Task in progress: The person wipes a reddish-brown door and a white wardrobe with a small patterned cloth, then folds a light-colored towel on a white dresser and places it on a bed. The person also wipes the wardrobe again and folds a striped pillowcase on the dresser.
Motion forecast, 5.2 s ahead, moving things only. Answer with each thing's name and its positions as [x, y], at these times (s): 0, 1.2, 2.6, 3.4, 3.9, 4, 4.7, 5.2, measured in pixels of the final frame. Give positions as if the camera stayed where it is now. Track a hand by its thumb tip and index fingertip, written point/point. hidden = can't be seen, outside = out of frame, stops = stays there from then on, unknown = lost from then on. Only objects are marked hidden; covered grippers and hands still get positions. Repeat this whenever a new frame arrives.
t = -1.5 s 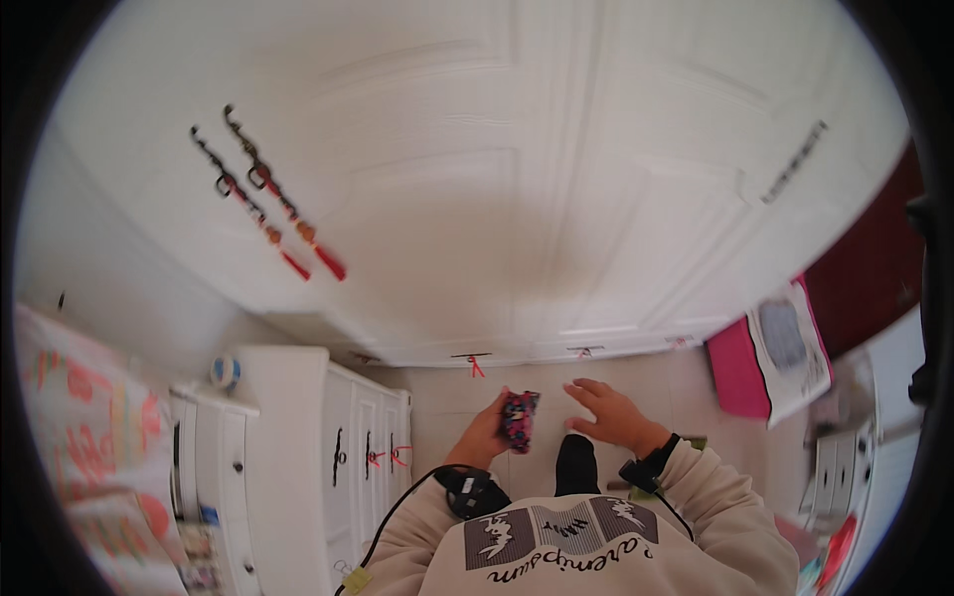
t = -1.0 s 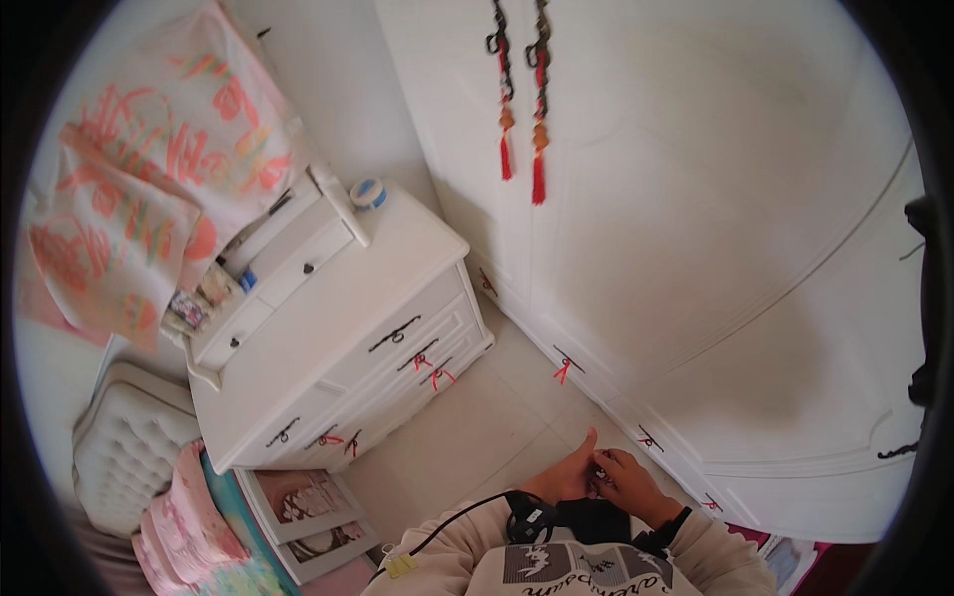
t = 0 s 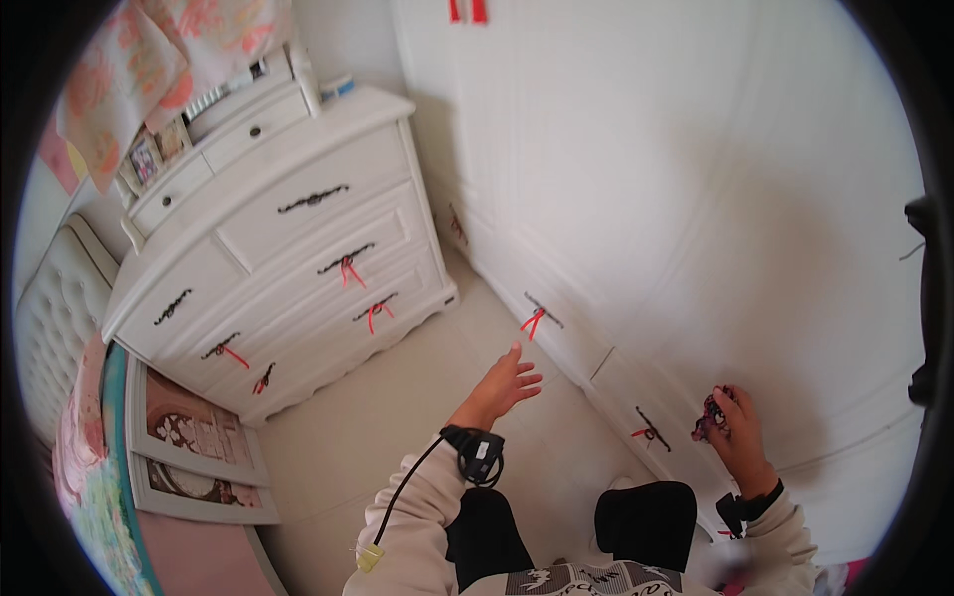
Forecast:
small dark floral patterned cloth: [711, 417] hidden hidden hidden [868, 393] [860, 396] [892, 227] [864, 237]
left hand: [515, 343]/[515, 356] [632, 371]/[622, 374] [656, 411]/[650, 418] [613, 377]/[601, 383] [639, 402]/[636, 393] [642, 404]/[638, 393] [615, 401]/[611, 387] [604, 387]/[602, 372]

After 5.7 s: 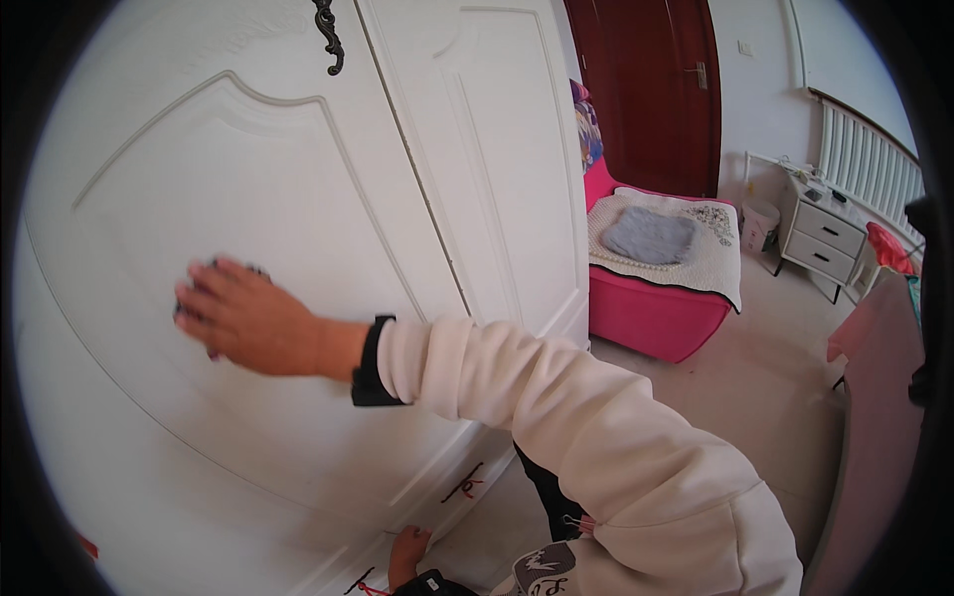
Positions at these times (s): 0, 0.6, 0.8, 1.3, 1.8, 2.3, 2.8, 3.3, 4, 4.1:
small dark floral patterned cloth: [209, 301] [311, 418] [254, 308] [239, 336] [247, 344] [196, 284] [304, 419] [276, 294] [327, 284] [330, 257]
left hand: [428, 530]/[417, 532] [430, 528]/[419, 529] [431, 526]/[420, 528] [433, 525]/[421, 525] [432, 527]/[421, 527] [439, 518]/[426, 517] [434, 522]/[421, 523] [411, 518]/[399, 517] [410, 595]/outside [411, 587]/[408, 595]
right hand: [215, 354]/[189, 320] [338, 436]/[316, 438] [274, 351]/[246, 327] [252, 372]/[233, 355] [271, 366]/[244, 354] [222, 326]/[185, 305] [328, 439]/[294, 436] [293, 328]/[258, 303] [347, 304]/[318, 284] [351, 265]/[317, 245]

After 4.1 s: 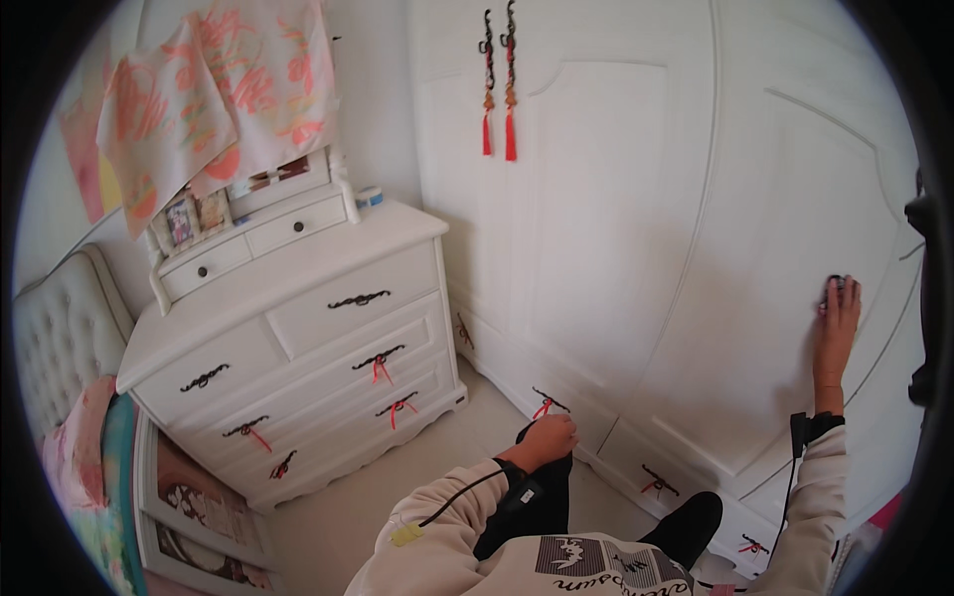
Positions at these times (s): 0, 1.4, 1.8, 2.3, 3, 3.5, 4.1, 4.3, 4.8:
small dark floral patterned cloth: [830, 294] hidden hidden hidden hidden hidden hidden hidden [569, 533]
left hand: [576, 438]/[566, 436] [717, 574]/[714, 571] unknown

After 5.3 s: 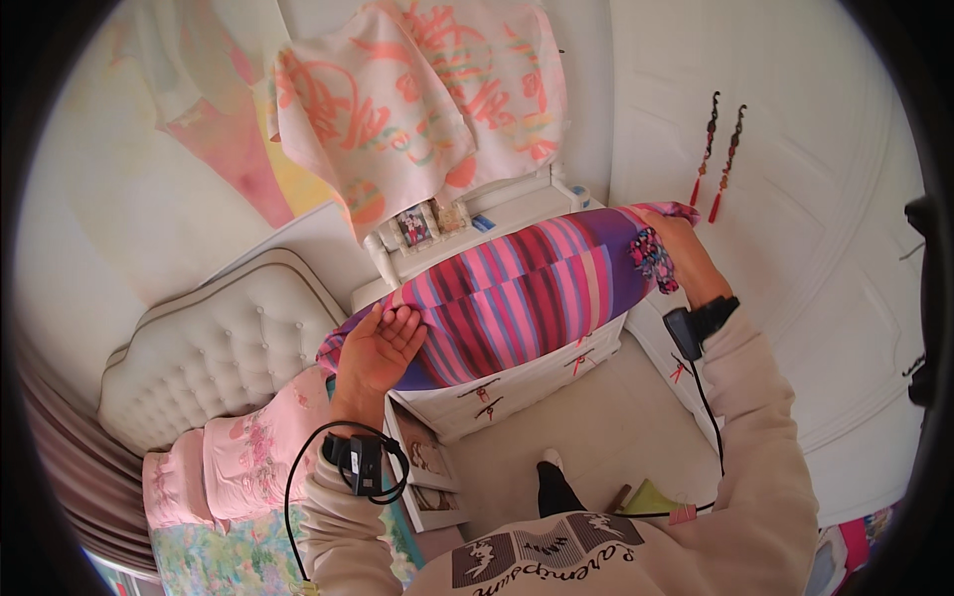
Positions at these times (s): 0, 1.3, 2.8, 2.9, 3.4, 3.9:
small dark floral patterned cloth: [653, 258] [556, 144] [578, 247] [583, 249] [573, 155] [546, 165]
pink and purple striped pillow: [507, 298] [475, 157] [496, 161] [504, 189] [490, 148] [474, 173]
left hand: [375, 305]/[386, 317] [384, 194]/[395, 195] [466, 197]/[460, 192] [463, 203]/[458, 200] [449, 220]/[447, 218] [446, 243]/[444, 241]
right hand: [643, 211]/[628, 218] [543, 126]/[538, 133] [582, 221]/[567, 239] [576, 239]/[576, 230] [562, 120]/[546, 134] [530, 133]/[529, 149]

